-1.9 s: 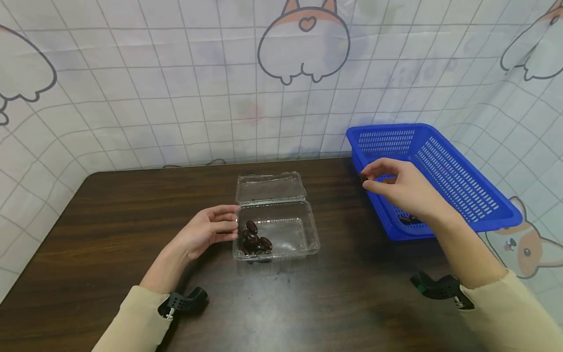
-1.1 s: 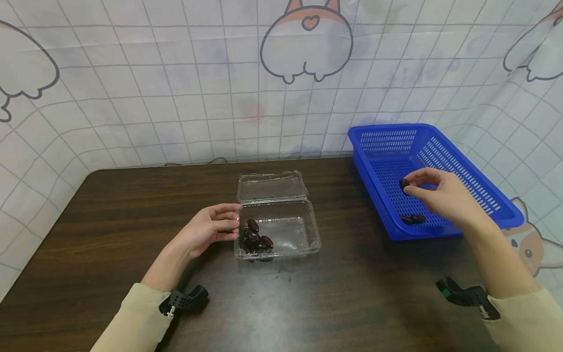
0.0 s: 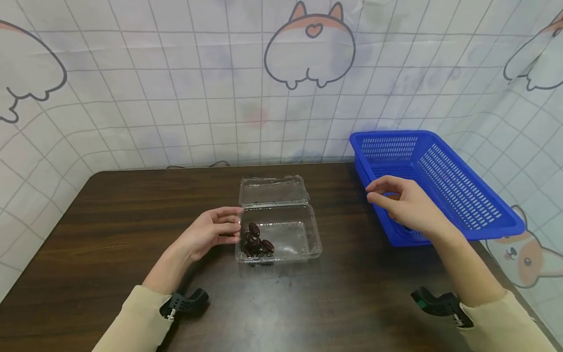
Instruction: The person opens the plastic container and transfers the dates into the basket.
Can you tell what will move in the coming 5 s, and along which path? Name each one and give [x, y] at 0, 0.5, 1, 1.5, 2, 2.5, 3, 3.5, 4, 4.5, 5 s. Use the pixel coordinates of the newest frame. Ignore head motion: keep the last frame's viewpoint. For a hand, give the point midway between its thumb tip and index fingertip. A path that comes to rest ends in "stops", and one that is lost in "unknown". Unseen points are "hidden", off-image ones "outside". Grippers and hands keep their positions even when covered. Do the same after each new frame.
dark brown date: [267, 246] [267, 246] [267, 246] [267, 246] [267, 246] [268, 245] [268, 246] [269, 244] [269, 234] [284, 220] [319, 203]
right hand: [364, 194] [330, 202] [304, 211] [282, 222] [269, 234] [266, 239] [267, 243] [271, 241] [269, 234] [282, 220] [315, 204]

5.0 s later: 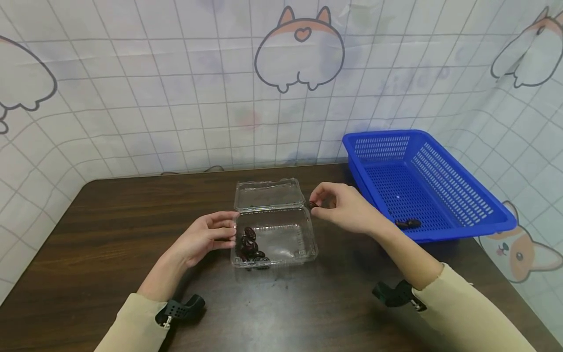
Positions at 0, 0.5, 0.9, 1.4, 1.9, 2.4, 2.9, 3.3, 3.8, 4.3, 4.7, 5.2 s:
dark brown date: [313, 204] [349, 192] [374, 187] [393, 194] hidden hidden hidden hidden hidden hidden hidden hidden
right hand: [309, 206] [343, 194] [367, 189] [386, 195] [385, 195] [346, 191] [309, 201] [285, 211] [266, 221] [256, 229] [252, 228] [250, 233]

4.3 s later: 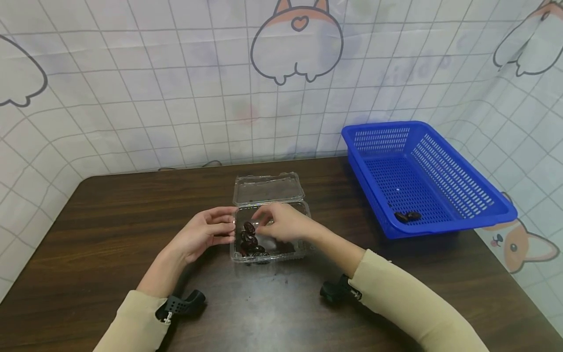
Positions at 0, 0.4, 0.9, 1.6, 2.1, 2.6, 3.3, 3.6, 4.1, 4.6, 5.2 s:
dark brown date: [249, 228] [249, 228] [249, 230] [246, 231] [246, 232] [254, 226] [285, 206] [303, 198] [344, 184] [373, 184] [398, 190]
right hand: [255, 224] [251, 223] [249, 228] [248, 229] [248, 230] [256, 224] [285, 207] [302, 198] [339, 185] [367, 186] [392, 190]

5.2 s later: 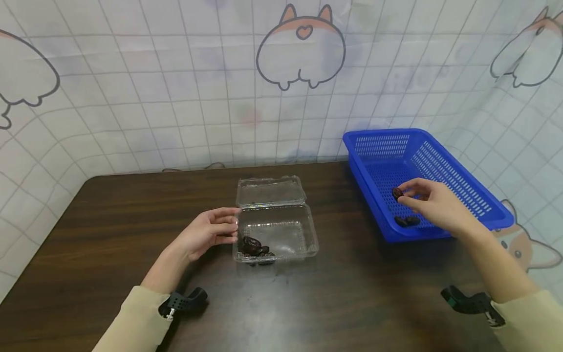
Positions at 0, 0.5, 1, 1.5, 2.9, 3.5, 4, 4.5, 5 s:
dark brown date: [252, 242] [252, 242] [252, 242] [252, 242] [252, 242] [250, 241] [251, 242] [260, 231] [297, 207]
right hand: [392, 194] [393, 202] [370, 191] [327, 197] [257, 234] [253, 239] [254, 239] [265, 227] [299, 205]

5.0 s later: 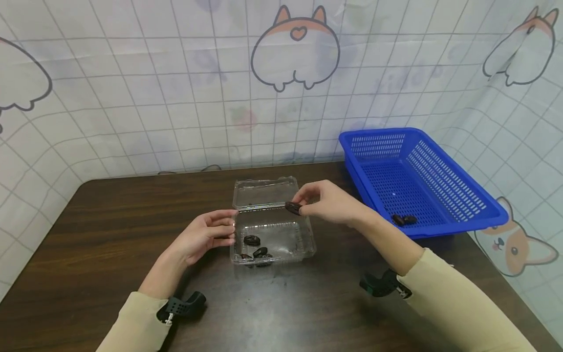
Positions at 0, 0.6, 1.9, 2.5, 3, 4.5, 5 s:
dark brown date: [294, 208] [338, 190] [406, 193] [406, 197] [404, 201] [398, 219] [398, 219]
right hand: [296, 206] [338, 190] [404, 191] [403, 196] [401, 198] [298, 202] [273, 220]

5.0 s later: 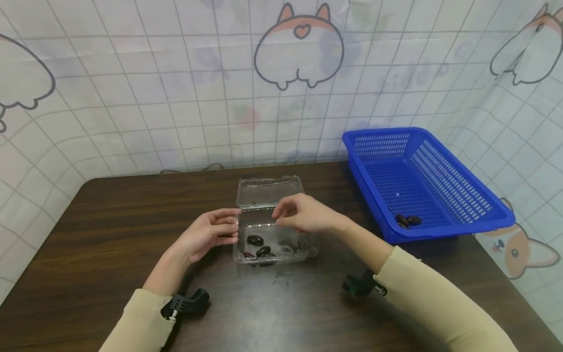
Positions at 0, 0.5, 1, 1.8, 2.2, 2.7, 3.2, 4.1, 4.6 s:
dark brown date: [255, 241] [255, 241] [255, 241] [254, 239] [262, 230] [281, 221] [312, 203] [373, 194] [400, 198]
right hand: [275, 219] [264, 229] [259, 234] [257, 236] [264, 228] [282, 221] [312, 206] [368, 195] [395, 198]

